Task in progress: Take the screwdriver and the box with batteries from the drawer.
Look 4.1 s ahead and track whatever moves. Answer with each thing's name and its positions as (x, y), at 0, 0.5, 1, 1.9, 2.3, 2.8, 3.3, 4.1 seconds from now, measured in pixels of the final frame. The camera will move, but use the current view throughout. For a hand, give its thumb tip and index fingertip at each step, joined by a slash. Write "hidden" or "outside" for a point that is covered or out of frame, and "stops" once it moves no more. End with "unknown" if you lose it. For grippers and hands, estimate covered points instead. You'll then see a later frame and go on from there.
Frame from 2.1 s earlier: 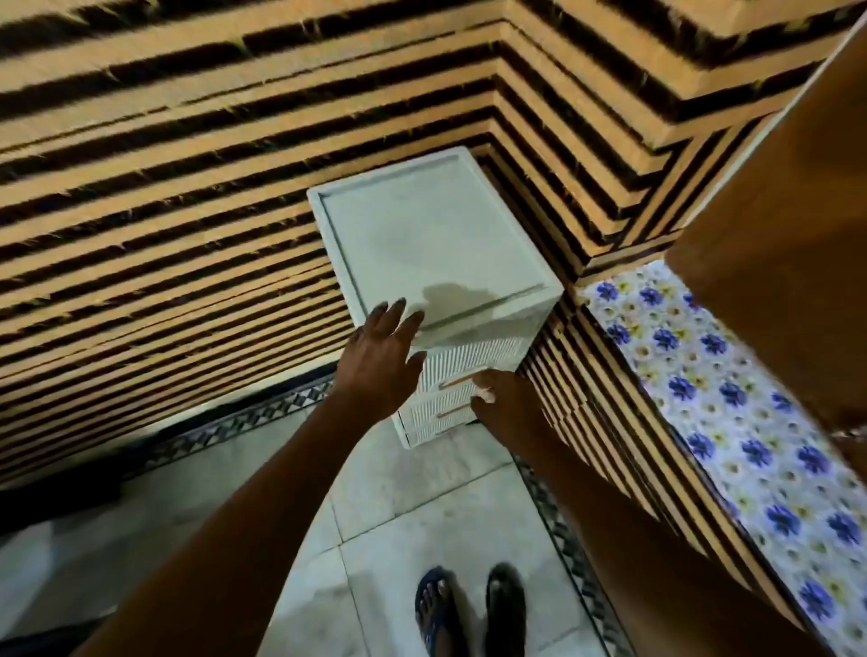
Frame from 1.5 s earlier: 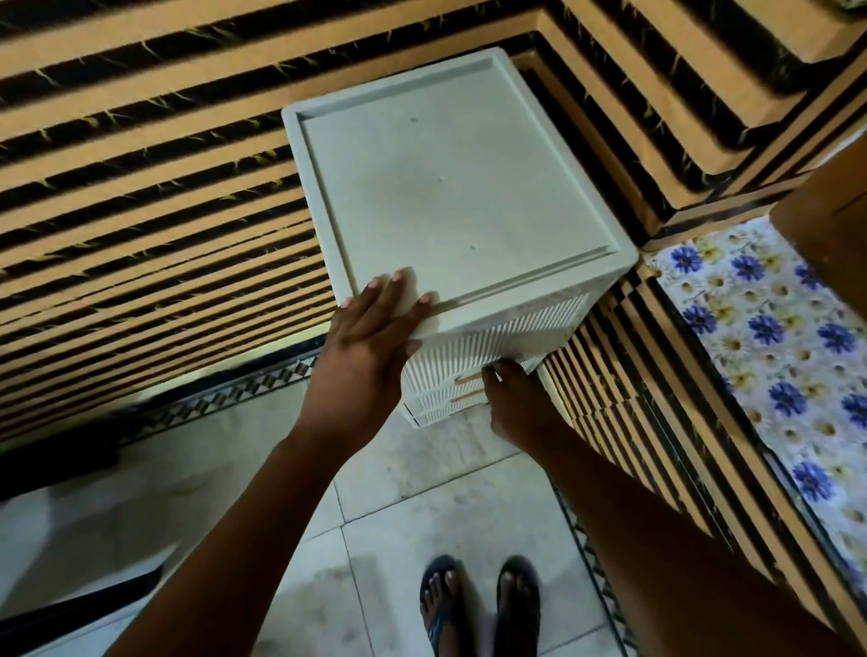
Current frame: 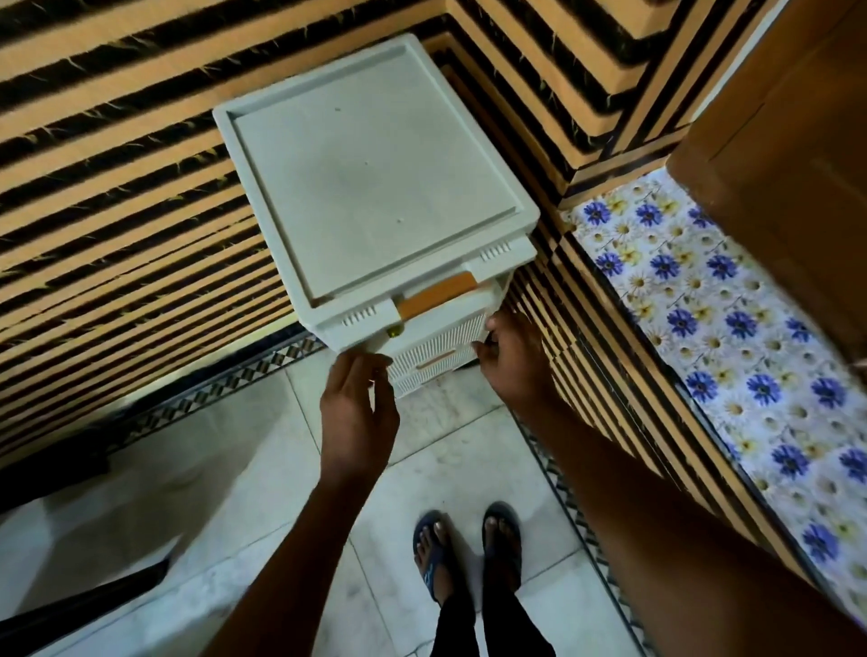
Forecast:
ribbed white drawer door with orange handle: (433, 297) (433, 297) (433, 297) (433, 297) (433, 297) (433, 297) (425, 305) (453, 328)
yellow screwdriver: (394, 329) hidden hidden (376, 272) (342, 209) (343, 211) stops
cream plastic box with batteries: hidden hidden (473, 305) (478, 244) (421, 160) (421, 167) stops

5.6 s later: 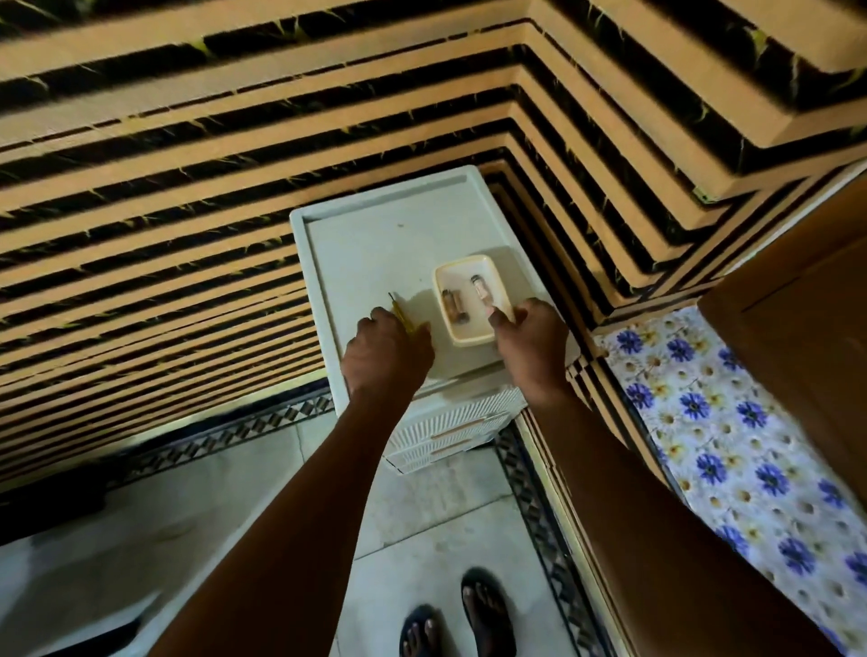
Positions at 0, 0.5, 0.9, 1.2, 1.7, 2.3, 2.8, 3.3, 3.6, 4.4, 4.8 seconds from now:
yellow screwdriver: (404, 317) (357, 375) outside hidden hidden hidden hidden hidden hidden outside outside
cream plastic box with batteries: (473, 298) (433, 336) outside outside hidden hidden hidden hidden hidden outside outside
left hand: (427, 324)/(387, 328) (358, 365)/(362, 387) outside unknown
right hand: (489, 300)/(503, 318) (459, 345)/(476, 359) outside outside unknown

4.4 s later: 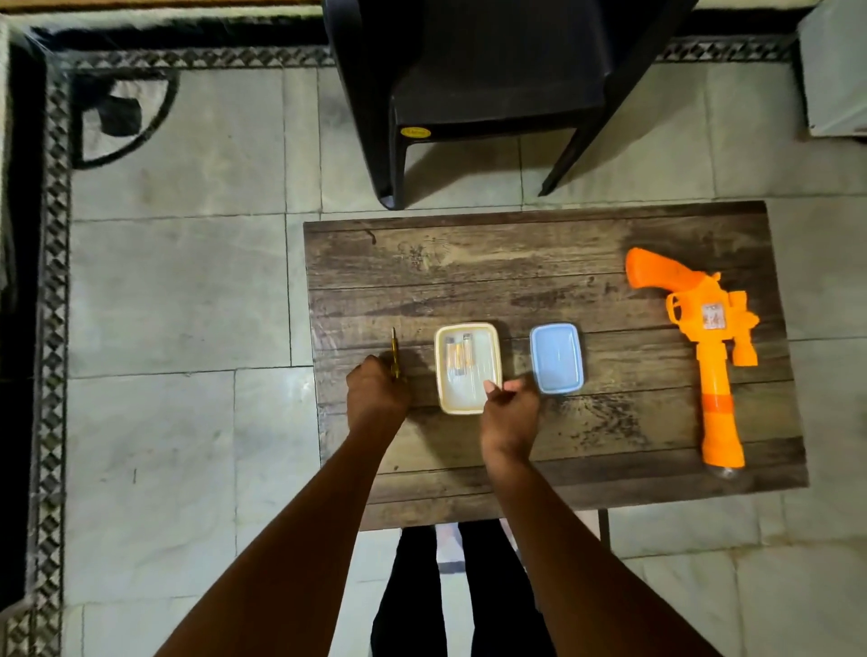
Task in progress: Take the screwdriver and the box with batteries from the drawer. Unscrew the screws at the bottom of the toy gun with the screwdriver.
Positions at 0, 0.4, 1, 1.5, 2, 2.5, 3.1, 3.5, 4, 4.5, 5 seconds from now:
left hand: (393, 382)/(389, 377) (404, 382)/(391, 381) (661, 497)/(672, 503) unknown
right hand: (492, 385)/(503, 389) (500, 387)/(508, 390) (835, 539)/outside unknown

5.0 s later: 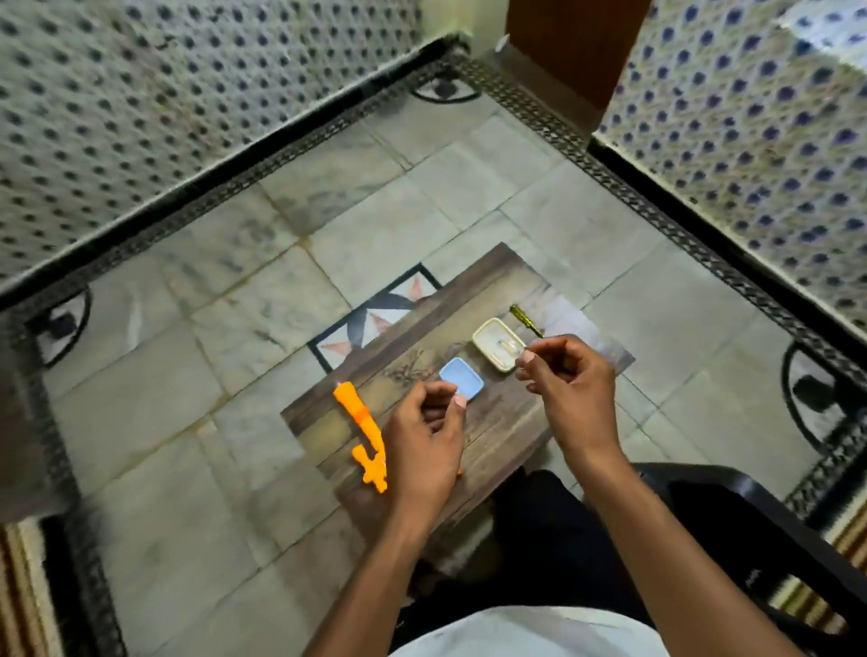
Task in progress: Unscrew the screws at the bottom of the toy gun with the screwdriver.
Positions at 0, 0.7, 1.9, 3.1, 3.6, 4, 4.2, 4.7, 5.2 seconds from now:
yellow screwdriver: (526, 320) (526, 320) (526, 320) (473, 354) (417, 428) (420, 420) (430, 412) (439, 412) (439, 414)
orange toy gun: (375, 454) (375, 454) (375, 454) (404, 445) (390, 445) (395, 450) (394, 448) (391, 443) (397, 439)
left hand: (459, 394)/(459, 390) (449, 353)/(446, 347) (439, 421)/(435, 420) (438, 440)/(415, 454) (426, 444)/(409, 443) (422, 454)/(415, 449) (424, 449)/(415, 441) (425, 440)/(407, 436) (428, 435)/(419, 432)
right hand: (528, 354)/(527, 353) (473, 316)/(474, 316) (492, 359)/(492, 359) (498, 369)/(490, 365) (443, 438)/(435, 439) (436, 442)/(429, 435) (441, 439)/(438, 431) (448, 435)/(445, 406) (448, 437)/(441, 409)

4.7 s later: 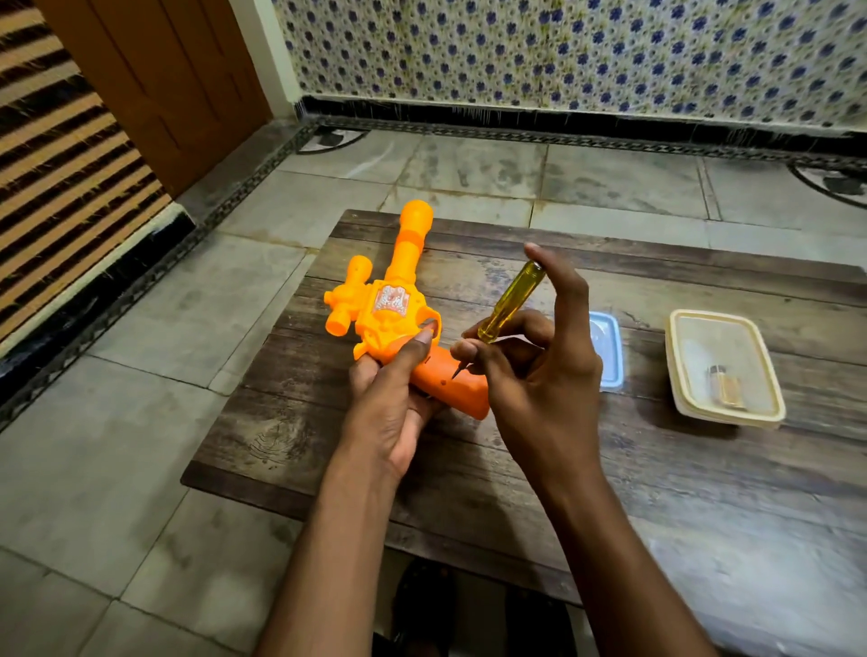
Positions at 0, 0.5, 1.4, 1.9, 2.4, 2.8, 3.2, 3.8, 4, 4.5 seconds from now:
yellow screwdriver: (503, 312) (499, 317) (497, 332) (494, 332) (484, 342) (474, 337) (475, 340) (485, 333) (475, 341) (481, 335)
left hand: (436, 335)/(421, 316) (447, 335)/(442, 320) (450, 348)/(431, 335) (438, 346)/(419, 330) (434, 346)/(415, 333) (434, 345)/(414, 332) (437, 346)/(415, 330) (443, 346)/(421, 336) (443, 346)/(419, 334) (436, 346)/(418, 332)
right hand: (479, 343)/(531, 251) (474, 348)/(518, 256) (498, 350)/(500, 288) (481, 342)/(483, 302) (482, 351)/(472, 307) (475, 338)/(466, 292) (476, 337)/(467, 303) (494, 329)/(476, 294) (489, 329)/(469, 292) (478, 332)/(478, 294)

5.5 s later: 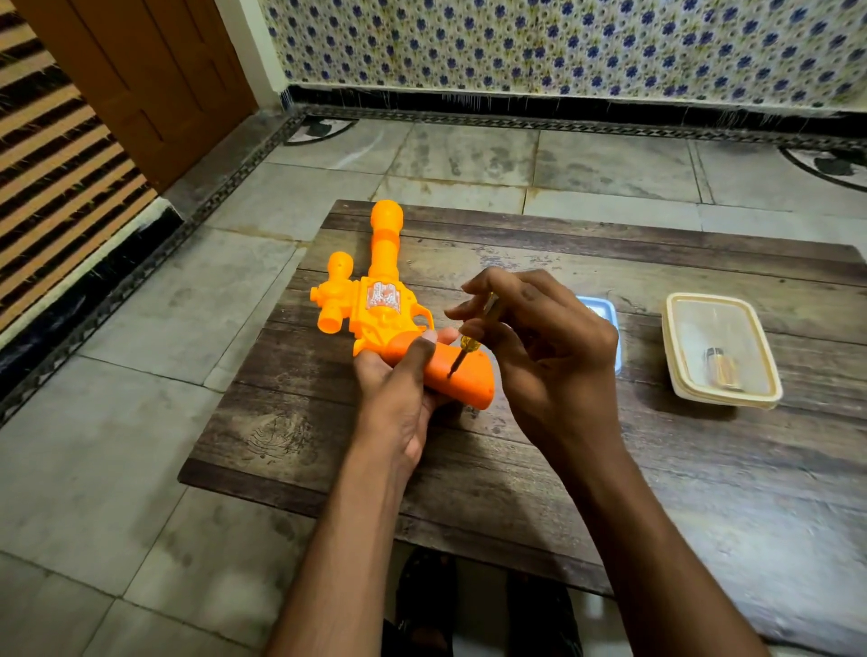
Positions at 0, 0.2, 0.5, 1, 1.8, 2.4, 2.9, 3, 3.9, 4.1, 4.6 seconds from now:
yellow screwdriver: (477, 329) (476, 328) (467, 332) (462, 345) (474, 327) (465, 340) (471, 340) (469, 345) (469, 335) stops
right hand: (486, 321)/(475, 282) (488, 324)/(472, 280) (491, 343)/(455, 289) (468, 331)/(455, 299) (453, 316)/(455, 290) (478, 324)/(453, 291) (461, 322)/(457, 276) (467, 323)/(464, 278) (469, 326)/(448, 284) (475, 311)/(458, 269) (461, 319)/(450, 288)

